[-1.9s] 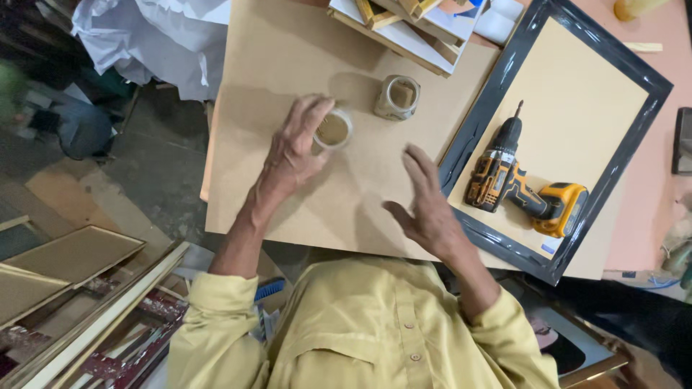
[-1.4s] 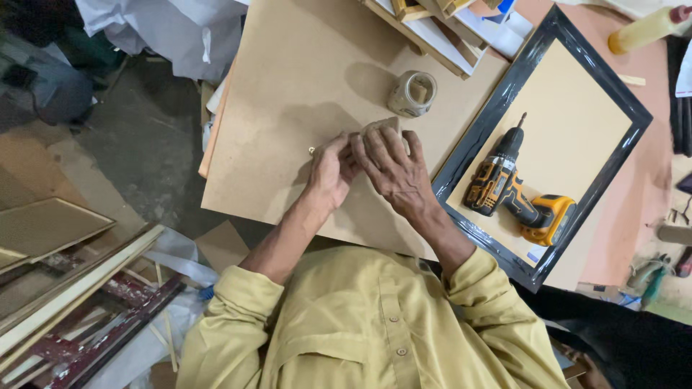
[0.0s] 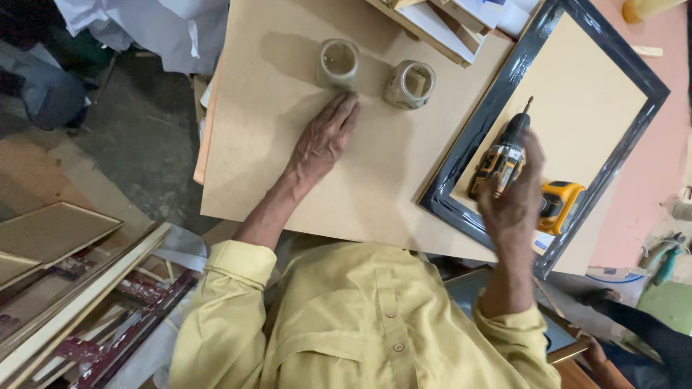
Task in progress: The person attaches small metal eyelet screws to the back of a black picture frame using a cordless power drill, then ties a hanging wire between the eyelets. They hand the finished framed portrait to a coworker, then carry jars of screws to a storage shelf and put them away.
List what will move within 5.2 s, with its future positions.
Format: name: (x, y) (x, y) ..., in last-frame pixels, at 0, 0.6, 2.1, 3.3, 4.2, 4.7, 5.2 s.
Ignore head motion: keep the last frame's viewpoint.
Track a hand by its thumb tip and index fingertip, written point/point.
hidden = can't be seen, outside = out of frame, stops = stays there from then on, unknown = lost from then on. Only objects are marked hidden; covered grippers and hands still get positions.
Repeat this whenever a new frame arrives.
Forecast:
orange and black cordless drill: (510, 176) (517, 172) (525, 267) (542, 267) (538, 306) (562, 310) (580, 315)
brass eyelet hanger: (316, 157) (316, 157) (316, 157) (321, 143) (490, 159) (588, 196) (614, 217)
small brass screw: hidden hidden (470, 180) (467, 168) (489, 191) (536, 201) (556, 218)
left hand: (343, 122)/(357, 103) (354, 114)/(356, 112) (459, 179)/(463, 169) (322, 149)/(317, 134) (475, 163)/(483, 154) (577, 199)/(578, 192) (603, 218)/(611, 215)
right hand: (498, 177)/(527, 135) (511, 186)/(534, 160) (503, 262)/(512, 253) (521, 309)/(527, 296) (521, 296)/(531, 286) (562, 296)/(573, 289) (573, 307)/(585, 300)

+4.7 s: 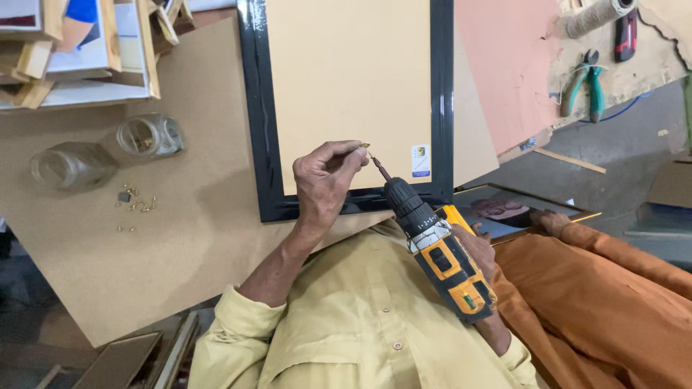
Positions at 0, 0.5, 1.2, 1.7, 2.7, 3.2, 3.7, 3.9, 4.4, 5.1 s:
glass jar of brass hangers: (149, 137) (149, 137) (149, 137) (149, 137) (149, 137) (149, 137) (143, 136) (164, 147) (194, 148) (149, 168)
orange and black cordless drill: (440, 251) (463, 245) (484, 177) (475, 186) (509, 99) (531, 87) (374, 96) (350, 93) stops
brass eyelet hanger: (365, 146) (418, 138) (453, 81) (453, 80) (442, 90) (429, 96) stops
small brass screw: (371, 157) (408, 155) (445, 110) (439, 118) hidden hidden hidden hidden hidden hidden
left hand: (360, 153)/(361, 145) (409, 149)/(411, 143) (444, 98)/(444, 96) (444, 98)/(445, 91) (432, 96)/(432, 102) (429, 107)/(422, 92) (170, 167)/(143, 141) (193, 174)/(178, 157) (197, 165)/(195, 162) (166, 158)/(180, 150)
right hand: (442, 233)/(454, 218) (463, 234)/(476, 218) (473, 186)/(485, 169) (472, 196)/(478, 181) (487, 126)/(496, 111) (518, 131)/(530, 105) (390, 122)/(380, 75) (367, 113)/(352, 70) (262, 173)/(196, 140) (185, 193)/(133, 194)

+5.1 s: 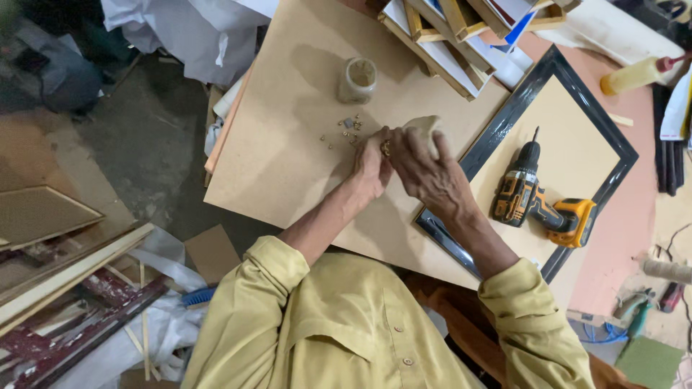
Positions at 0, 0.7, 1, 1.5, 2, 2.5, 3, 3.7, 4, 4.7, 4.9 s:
glass jar of brass hangers: (422, 135) (439, 113) stops
orange and black cordless drill: (530, 200) (527, 201) (525, 198) (534, 208) (474, 300) (466, 318) (480, 325) (522, 321) (534, 316) (516, 319) (516, 319)
handful of brass hangers: (386, 148) (387, 121) stops
brass eyelet hanger: hidden hidden hidden hidden hidden hidden hidden hidden hidden (473, 177) (487, 185)
small brass screw: hidden hidden hidden hidden hidden (467, 212) (481, 224) (487, 222) (488, 220) (480, 212) (485, 210)
left hand: (386, 128)/(397, 131) (364, 114)/(370, 104) (358, 129)/(361, 123) (359, 143)/(362, 141) (441, 188)/(442, 188) (464, 205)/(464, 212) (476, 217)/(478, 224) (487, 220)/(482, 188) (398, 131)/(393, 127) (469, 179)/(472, 172) (481, 187)/(487, 183)
right hand: (420, 168)/(398, 140) (523, 234)/(531, 202) (551, 243)/(553, 200) (534, 225)/(563, 208) (453, 301)/(466, 290) (445, 313)/(458, 303) (462, 320)/(474, 309) (498, 314)/(507, 302) (507, 317)/(515, 304) (503, 331)/(513, 319) (503, 324)/(514, 313)

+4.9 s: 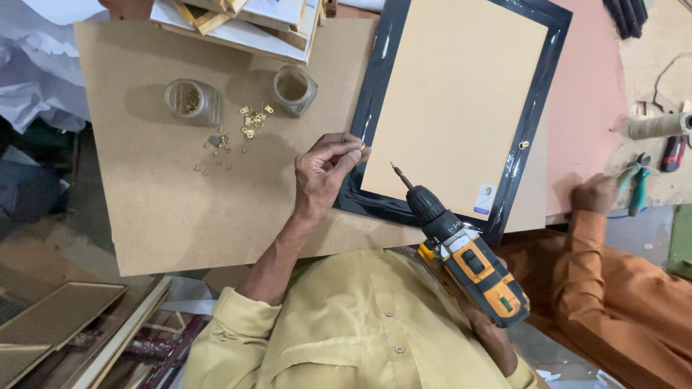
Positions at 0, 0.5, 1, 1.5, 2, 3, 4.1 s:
orange and black cordless drill: (465, 259) (435, 250) (432, 219) (418, 135) (421, 130) (409, 56) (631, 103)
brass eyelet hanger: (362, 148) (366, 151) (369, 134) (368, 85) (368, 84) (366, 86) (369, 92)
small brass screw: (391, 164) (369, 156) (378, 147) (373, 93) (372, 94) hidden hidden
left hand: (357, 153)/(361, 146) (360, 157)/(361, 149) (367, 140)/(365, 137) (366, 93)/(366, 90) (365, 90)/(366, 89) (372, 92)/(356, 85) (421, 177)/(410, 154)
right hand: (444, 274)/(453, 258) (420, 250)/(431, 232) (445, 234)/(449, 226) (403, 169)/(410, 156) (404, 165)/(415, 154) (418, 106)/(427, 73) (608, 103)/(642, 101)

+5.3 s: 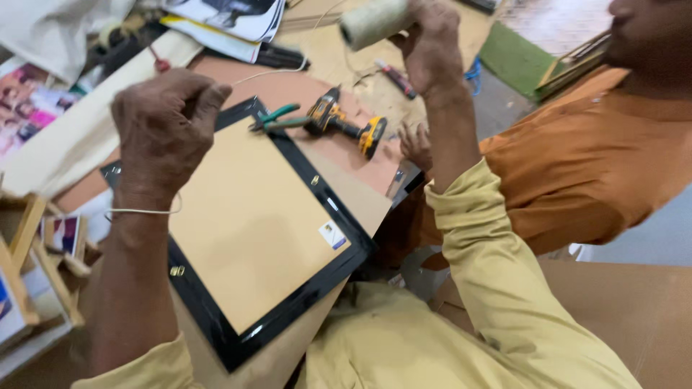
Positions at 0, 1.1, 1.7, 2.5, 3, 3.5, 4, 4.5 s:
spool of white twine: (376, 22) (365, 76) stops
length of white twine: (254, 76) (272, 261) (223, 253) (285, 246) (264, 300) (299, 321) (302, 315) (310, 308)
left hand: (215, 88)/(208, 98) (192, 284)/(176, 301) (137, 337)/(146, 344) (252, 295)/(254, 292) (170, 269)/(166, 272) (163, 269)/(166, 278) (197, 282)/(169, 283) (306, 332)/(297, 314)

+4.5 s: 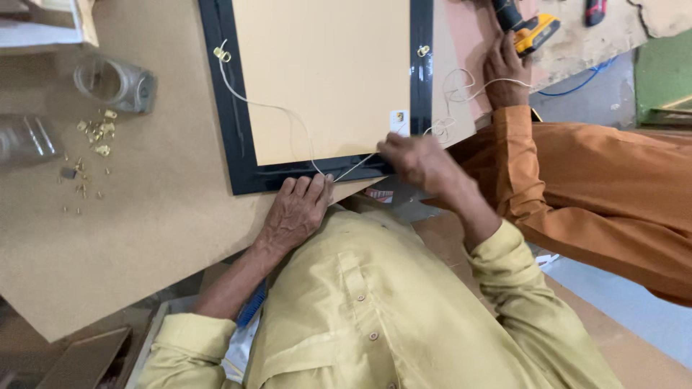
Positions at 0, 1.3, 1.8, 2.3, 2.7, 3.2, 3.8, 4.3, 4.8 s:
length of white twine: (341, 176) (371, 102) (314, 148) (316, 102) (267, 75) (327, 64) (349, 60) (343, 55) (328, 21)
left hand: (326, 195)/(328, 173) (366, 113)/(371, 103) (313, 154)/(305, 154) (298, 133)/(275, 97) (231, 111)/(245, 93) (217, 42)/(213, 41) (230, 65)/(229, 65) (210, 49)/(221, 50) outside/(171, 5)
right hand: (394, 155)/(384, 144) (379, 110)/(372, 99) (328, 149)/(320, 144) (294, 51)/(295, 49) (286, 84)/(285, 83) (443, 15)/(437, 19) (256, 67)/(254, 59) (233, 60)/(230, 52) (205, 12)/(197, 10)

